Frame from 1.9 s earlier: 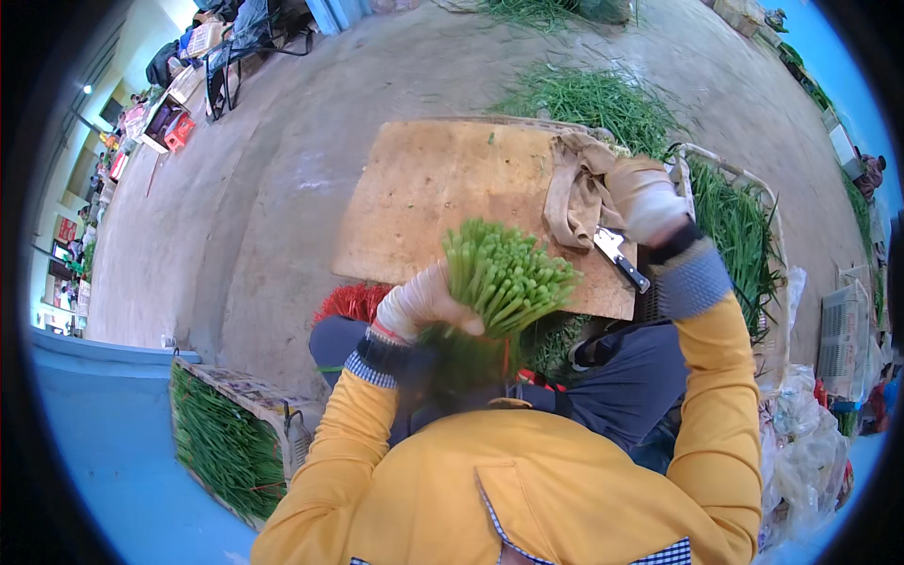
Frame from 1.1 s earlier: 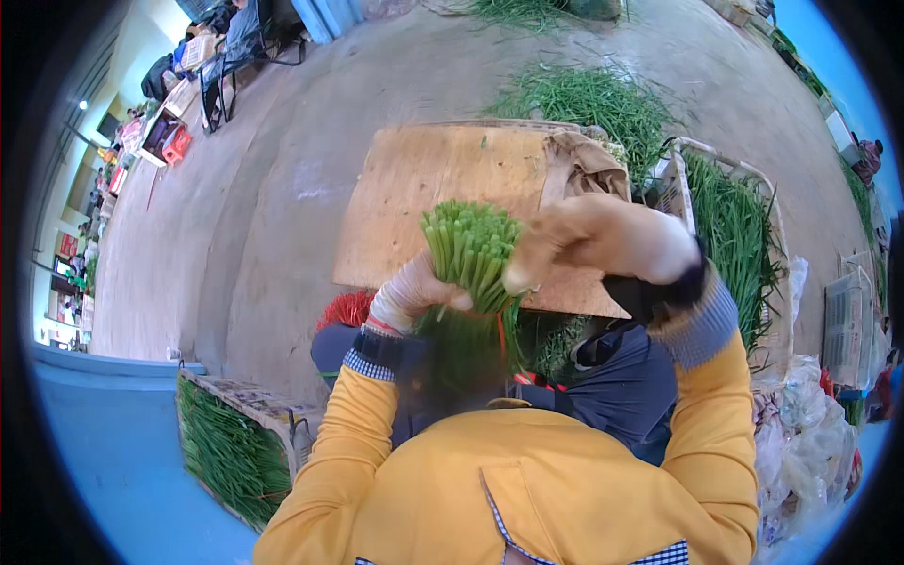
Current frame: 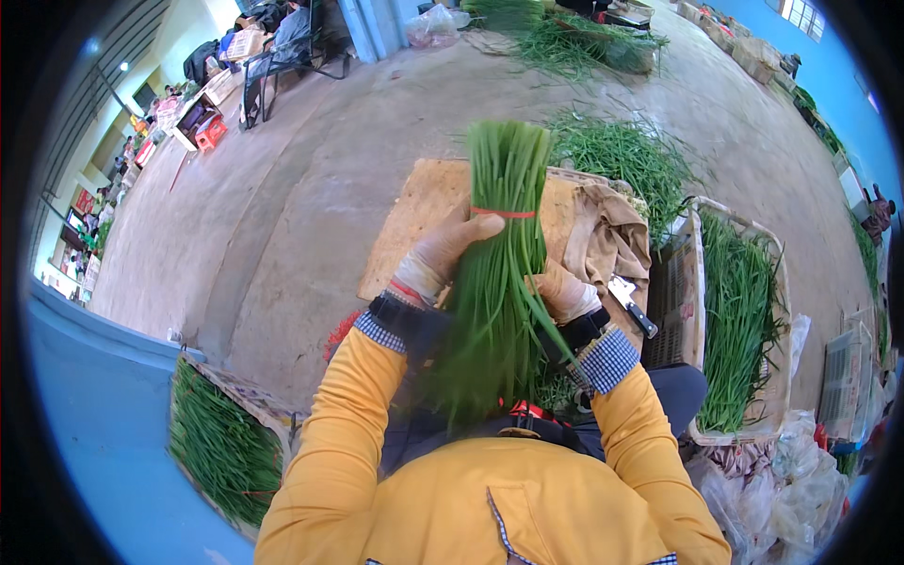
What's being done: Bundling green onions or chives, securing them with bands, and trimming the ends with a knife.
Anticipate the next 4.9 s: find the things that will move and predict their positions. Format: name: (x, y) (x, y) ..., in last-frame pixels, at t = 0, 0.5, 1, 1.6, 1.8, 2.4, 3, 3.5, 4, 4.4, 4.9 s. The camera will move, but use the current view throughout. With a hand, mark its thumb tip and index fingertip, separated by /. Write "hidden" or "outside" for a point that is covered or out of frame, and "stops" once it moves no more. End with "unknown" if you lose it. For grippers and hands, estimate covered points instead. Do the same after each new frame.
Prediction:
bundle of green chives with red tie: (499, 261) (469, 244) (525, 298) (489, 296) (501, 316) (494, 332) (465, 303) (434, 302) (410, 115) (445, 184) (472, 246)
left hand: (501, 220)/(516, 197) (475, 228)/(444, 175) (517, 354)/(504, 255) (489, 326)/(486, 242) (494, 379)/(500, 271) (491, 396)/(496, 293) (467, 313)/(458, 244) (427, 286)/(410, 233) (413, 63)/(361, 12) (508, 238)/(548, 242) (468, 307)/(456, 262)
right hand: (520, 284)/(497, 251) (585, 359)/(577, 346) (607, 209)/(586, 192) (531, 295)/(496, 197) (558, 195)/(542, 145) (695, 71)/(668, 42) (559, 231)/(579, 192) (472, 290)/(479, 202) (568, 344)/(561, 315) (623, 336)/(623, 295) (562, 288)/(562, 262)

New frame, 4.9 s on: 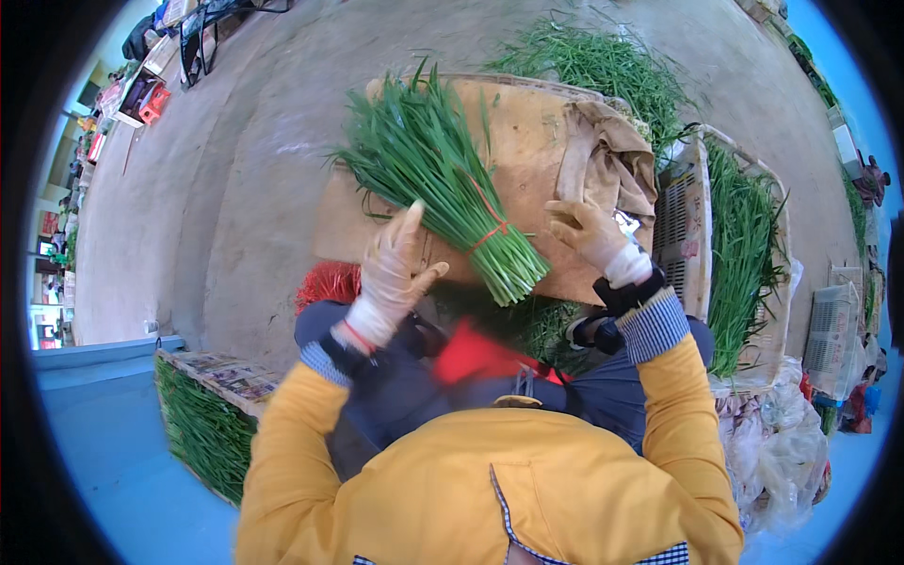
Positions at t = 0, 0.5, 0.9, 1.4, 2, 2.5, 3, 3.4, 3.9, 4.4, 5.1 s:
bundle of green chives with red tie: (441, 184) (432, 189) (423, 189) (423, 189) (422, 186) (414, 192) (416, 198) (378, 208) (167, 476) (229, 495) (228, 495)
left hand: (443, 259)/(422, 207) (468, 245)/(439, 225) (402, 234)/(375, 198) (466, 216)/(453, 172) (514, 244)/(518, 217) (510, 241)/(510, 204) (460, 238)/(471, 240) (401, 221)/(437, 222) (149, 473)/(138, 428) (258, 488)/(258, 494) (275, 495)/(252, 510)
right hand: (554, 227)/(553, 195) (490, 206)/(498, 203) (511, 184)/(511, 189) (511, 193)/(514, 194) (517, 228)/(503, 218) (565, 186)/(553, 186) (498, 260)/(492, 238) (458, 263)/(464, 221) (287, 395)/(287, 316) (337, 362)/(338, 316) (327, 378)/(331, 328)

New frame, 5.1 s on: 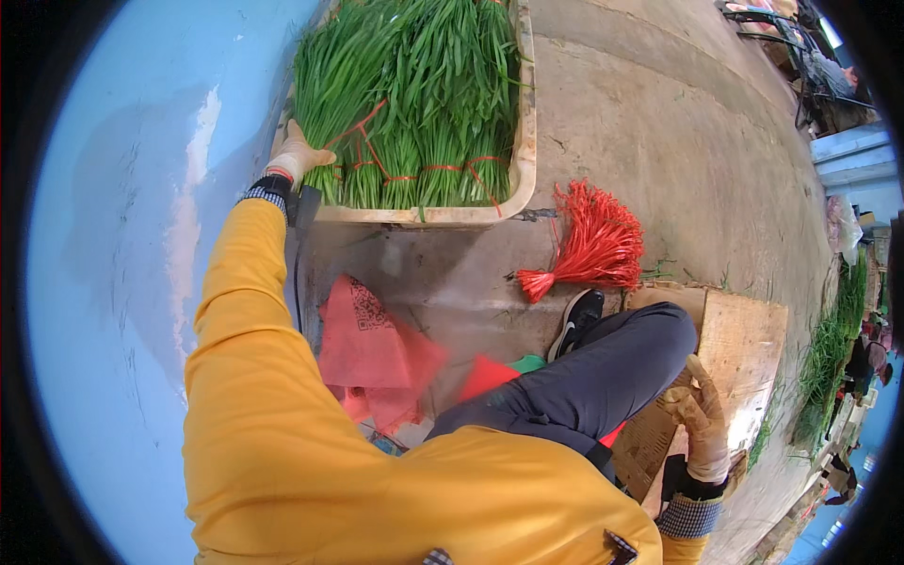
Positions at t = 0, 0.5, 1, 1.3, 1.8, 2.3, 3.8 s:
bundle of green chives with red tie: (336, 96) (333, 91) (367, 80) (366, 88) (370, 76) (370, 76) hidden
left hand: (327, 159)/(288, 119) (331, 159)/(295, 129) (350, 50)/(298, 62) (362, 66)/(326, 53) (367, 64)/(334, 52) (347, 47)/(305, 41) (718, 421)/(715, 423)
right hand: (686, 398)/(691, 362) (677, 384)/(680, 345) (710, 319)/(706, 288) (695, 275)/(690, 254) (702, 283)/(695, 260) (735, 371)/(738, 345) (718, 480)/(730, 478)

